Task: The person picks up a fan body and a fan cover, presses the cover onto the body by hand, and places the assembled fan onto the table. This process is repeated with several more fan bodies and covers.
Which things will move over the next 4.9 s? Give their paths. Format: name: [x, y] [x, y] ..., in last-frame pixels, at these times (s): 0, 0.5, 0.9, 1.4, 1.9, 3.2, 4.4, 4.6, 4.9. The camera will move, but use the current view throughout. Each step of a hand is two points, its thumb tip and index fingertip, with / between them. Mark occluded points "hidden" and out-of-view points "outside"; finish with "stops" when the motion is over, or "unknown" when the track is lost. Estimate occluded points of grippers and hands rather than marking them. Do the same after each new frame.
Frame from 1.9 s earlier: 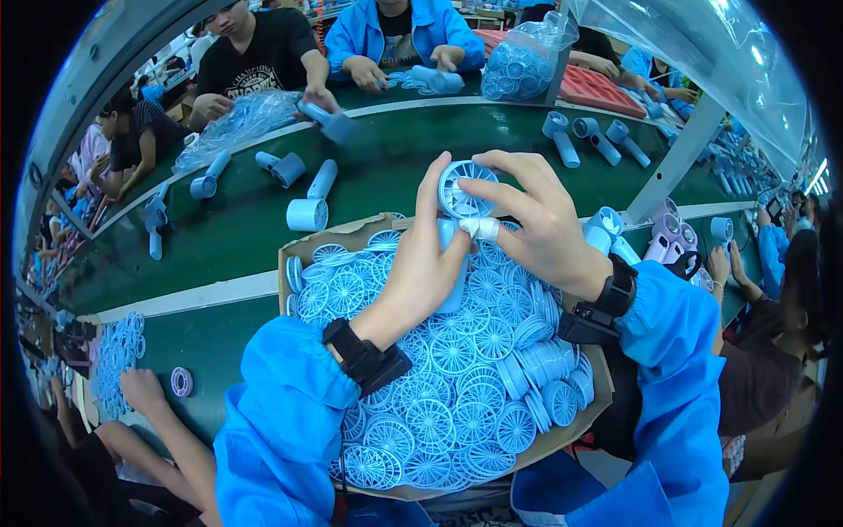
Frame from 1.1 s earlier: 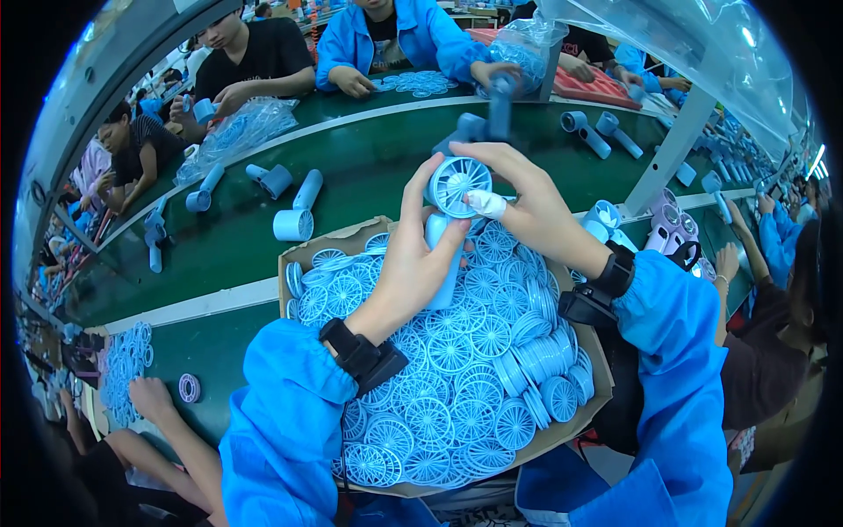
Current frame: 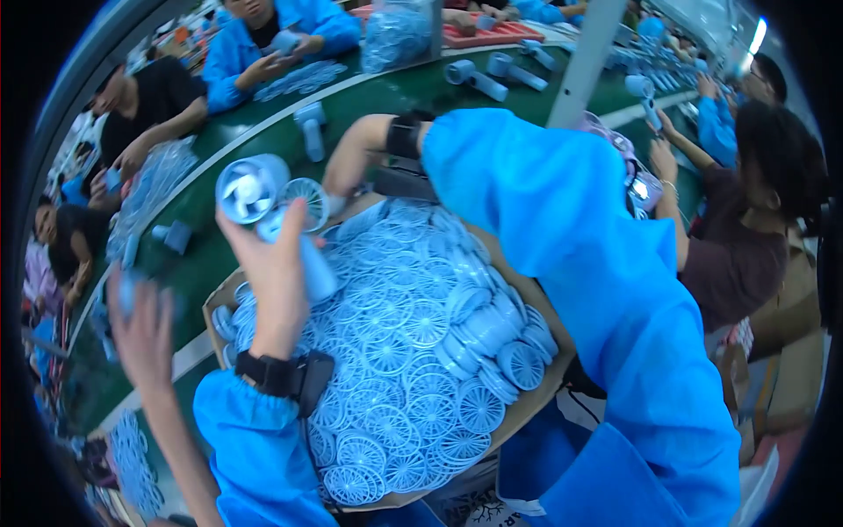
light blue handheld fan body: [274, 221] [276, 221] [283, 217] [279, 221] [280, 219] [284, 218] [295, 223] [290, 226] [289, 232]
round blue spoked fan cover: [304, 204] [302, 204] [310, 204] [306, 209] [306, 210] [311, 211] [340, 213] [345, 209] [355, 199]
light blue handheld fan body: [332, 206] [377, 102] [552, 73] [561, 145] [529, 135] [484, 141] stops
light blue handheld fan body: [524, 163] [524, 163] [524, 163] [524, 163] [524, 163] [539, 137] [524, 168] stops
left hand: [302, 200]/[241, 184] [301, 199]/[245, 179] [310, 198]/[252, 173] [303, 203]/[247, 176] [303, 201]/[246, 174] [310, 203]/[255, 172] [333, 221]/[266, 163] [339, 224]/[255, 160] [344, 228]/[226, 165]
right hand: [327, 218]/[331, 221] [362, 91]/[350, 78] [562, 21]/[540, 22] [546, 42]/[519, 64] [510, 120]/[518, 111] [539, 137]/[517, 106] [407, 194]/[391, 166] [342, 232]/[325, 208] [359, 216]/[343, 186]

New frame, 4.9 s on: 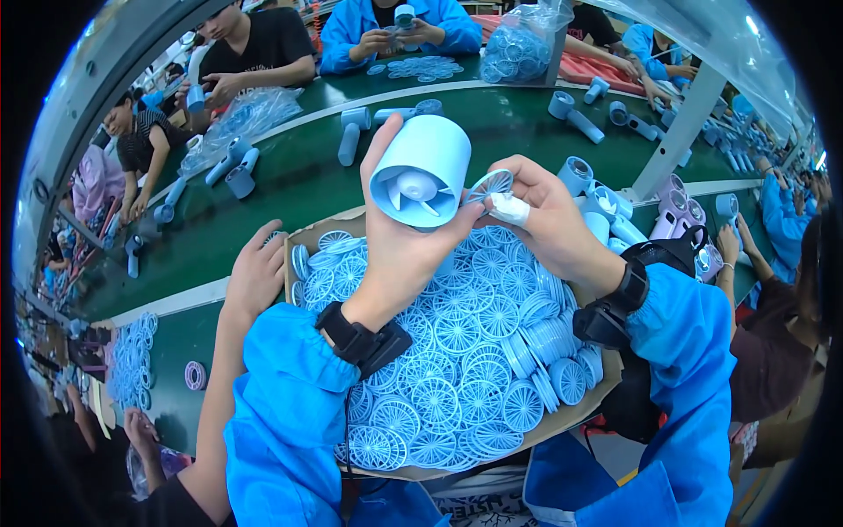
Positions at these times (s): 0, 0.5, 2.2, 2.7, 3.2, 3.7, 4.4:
light blue handheld fan body: [424, 195] [423, 197] [467, 232] [464, 229] [497, 223] [455, 178] [402, 191]
round blue spoked fan cover: [489, 187] [487, 189] [478, 190] [475, 187] [506, 185] [433, 175] [378, 198]
light blue handheld fan body: [578, 177] [578, 177] [578, 177] [578, 177] [578, 177] [523, 181] [455, 225]
left hand: [474, 208]/[381, 115] [473, 205]/[393, 133] [483, 237]/[454, 162] [481, 223]/[449, 153] [468, 194]/[458, 150] [433, 178]/[406, 149] [477, 208]/[424, 163]
right hand: [490, 202]/[479, 173] [489, 232]/[480, 185] [493, 224]/[477, 185] [480, 198]/[465, 157] [491, 167]/[469, 143] [550, 191]/[542, 173] [520, 238]/[495, 223]

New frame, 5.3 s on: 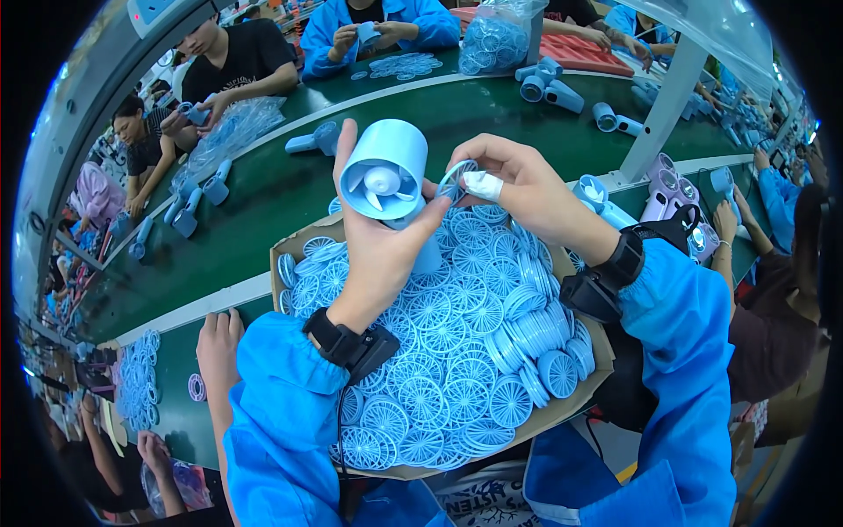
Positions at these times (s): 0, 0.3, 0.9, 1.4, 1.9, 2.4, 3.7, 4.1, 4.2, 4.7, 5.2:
light blue handheld fan body: [395, 195] [390, 193] [433, 197] [463, 210] [466, 212] [463, 211] [452, 216] [444, 203] [429, 200] [376, 204] [376, 206]
round blue spoked fan cover: [457, 182] [460, 189] [461, 165] [466, 171] [465, 173] [461, 171] [454, 176] [482, 149] [477, 149] [447, 190] [434, 190]
left hand: [445, 203]/[356, 128] [436, 198]/[354, 127] [445, 202]/[390, 135] [463, 213]/[421, 134] [468, 214]/[431, 139] [467, 211]/[431, 137] [461, 200]/[432, 149] [461, 196]/[415, 137] [449, 196]/[396, 136] [422, 197]/[339, 138] [417, 198]/[341, 143]
right hand: [461, 181]/[447, 167] [489, 179]/[445, 176] [464, 210]/[450, 157] [469, 208]/[460, 166] [473, 208]/[462, 169] [476, 204]/[461, 169] [467, 194]/[440, 144] [488, 160]/[472, 142] [481, 166]/[467, 150] [451, 202]/[453, 169] [457, 191]/[444, 163]

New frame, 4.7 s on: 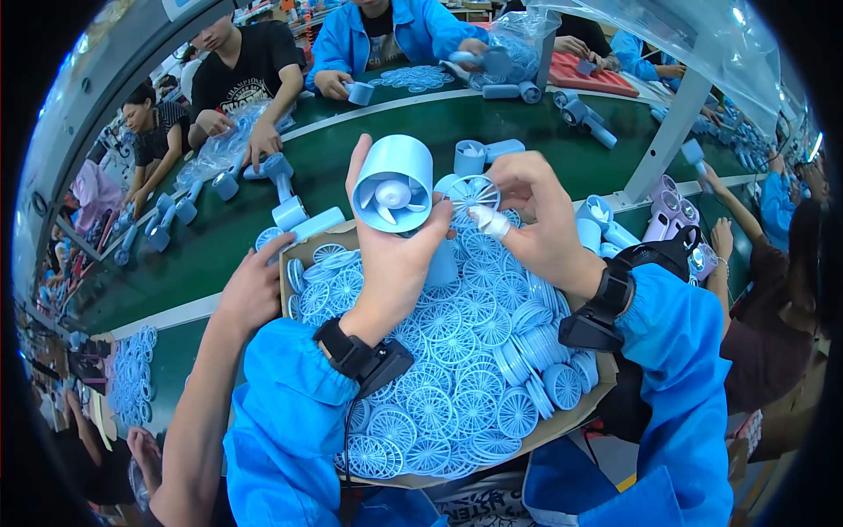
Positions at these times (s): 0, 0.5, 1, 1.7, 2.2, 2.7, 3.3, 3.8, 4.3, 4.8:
light blue handheld fan body: [406, 208] [404, 211] [408, 211] [440, 229] [442, 235] [443, 241] stops
round blue spoked fan cover: [472, 200] [458, 199] [459, 191] [460, 197] [457, 201] [461, 208] [462, 211] [461, 217] [460, 217] hidden
left hand: [448, 205]/[368, 142] [443, 206]/[368, 148] [449, 203]/[381, 152] [451, 223]/[406, 163] [454, 236]/[428, 163] [457, 241]/[439, 168] [459, 240]/[441, 167] [459, 239]/[442, 176] [459, 240]/[443, 184] [458, 243]/[443, 184]
right hand: [475, 211]/[478, 180] [480, 201]/[469, 174] [470, 231]/[457, 191] [472, 229]/[460, 183] [476, 240]/[457, 204] [479, 244]/[457, 208] [485, 248]/[453, 214] [474, 253]/[447, 218] [472, 257]/[448, 220] unknown

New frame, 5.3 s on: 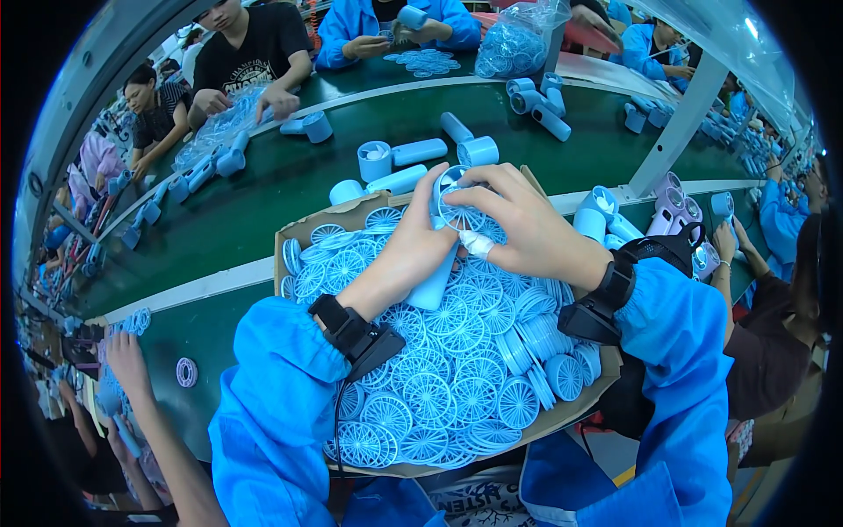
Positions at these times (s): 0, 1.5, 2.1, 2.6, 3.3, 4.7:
light blue handheld fan body: [441, 229] [410, 188] [411, 187] [417, 197] [418, 196] [451, 214]
round blue spoked fan cover: hidden [487, 182] [484, 170] [470, 177] [486, 164] [470, 175]
left hand: [460, 229]/[445, 170] [465, 195]/[376, 117] [462, 192]/[380, 119] [448, 184]/[400, 141] [454, 190]/[395, 134] [464, 215]/[440, 143]

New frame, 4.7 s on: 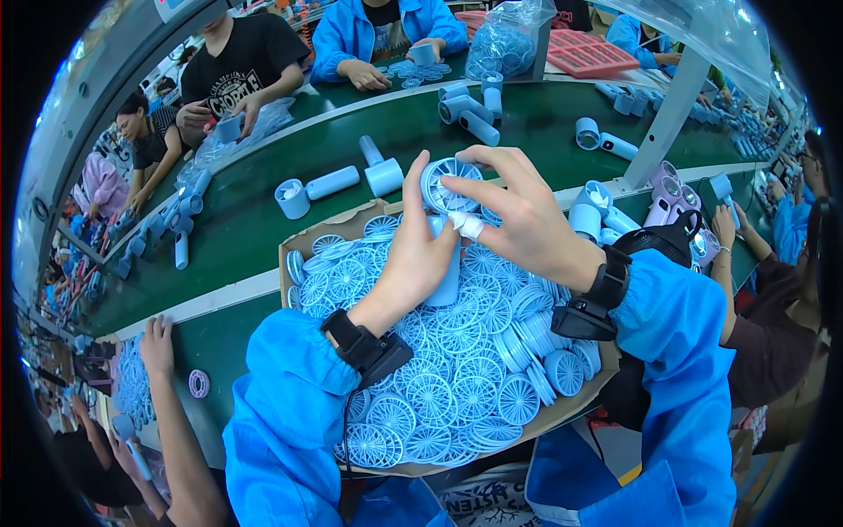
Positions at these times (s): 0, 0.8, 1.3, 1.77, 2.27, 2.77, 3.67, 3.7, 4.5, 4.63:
light blue handheld fan body: [445, 221] [447, 225] [448, 222] [405, 214] [406, 154] [412, 171] hidden hidden hidden hidden
round blue spoked fan cover: [456, 186] [449, 186] [452, 181] [412, 172] hidden hidden hidden hidden hidden hidden
light blue handheld fan body: hidden hidden hidden hidden [465, 118] [461, 121] [560, 170] [563, 172] [548, 173] [546, 175]
left hand: [454, 224]/[426, 156] [461, 224]/[432, 160] [450, 199]/[428, 148] [416, 181]/[415, 162] [418, 148]/[416, 133] [442, 130]/[450, 109] [545, 188]/[544, 165] [548, 190]/[542, 168] [557, 194]/[536, 162] [558, 198]/[537, 168]
right hand: [466, 221]/[450, 182] [465, 215]/[445, 179] [459, 197]/[441, 152] [452, 196]/[437, 186] [439, 272]/[430, 265] [438, 284]/[424, 268] [419, 274]/[421, 270] [420, 274]/[422, 271] [418, 276]/[413, 271] [419, 269]/[414, 262]

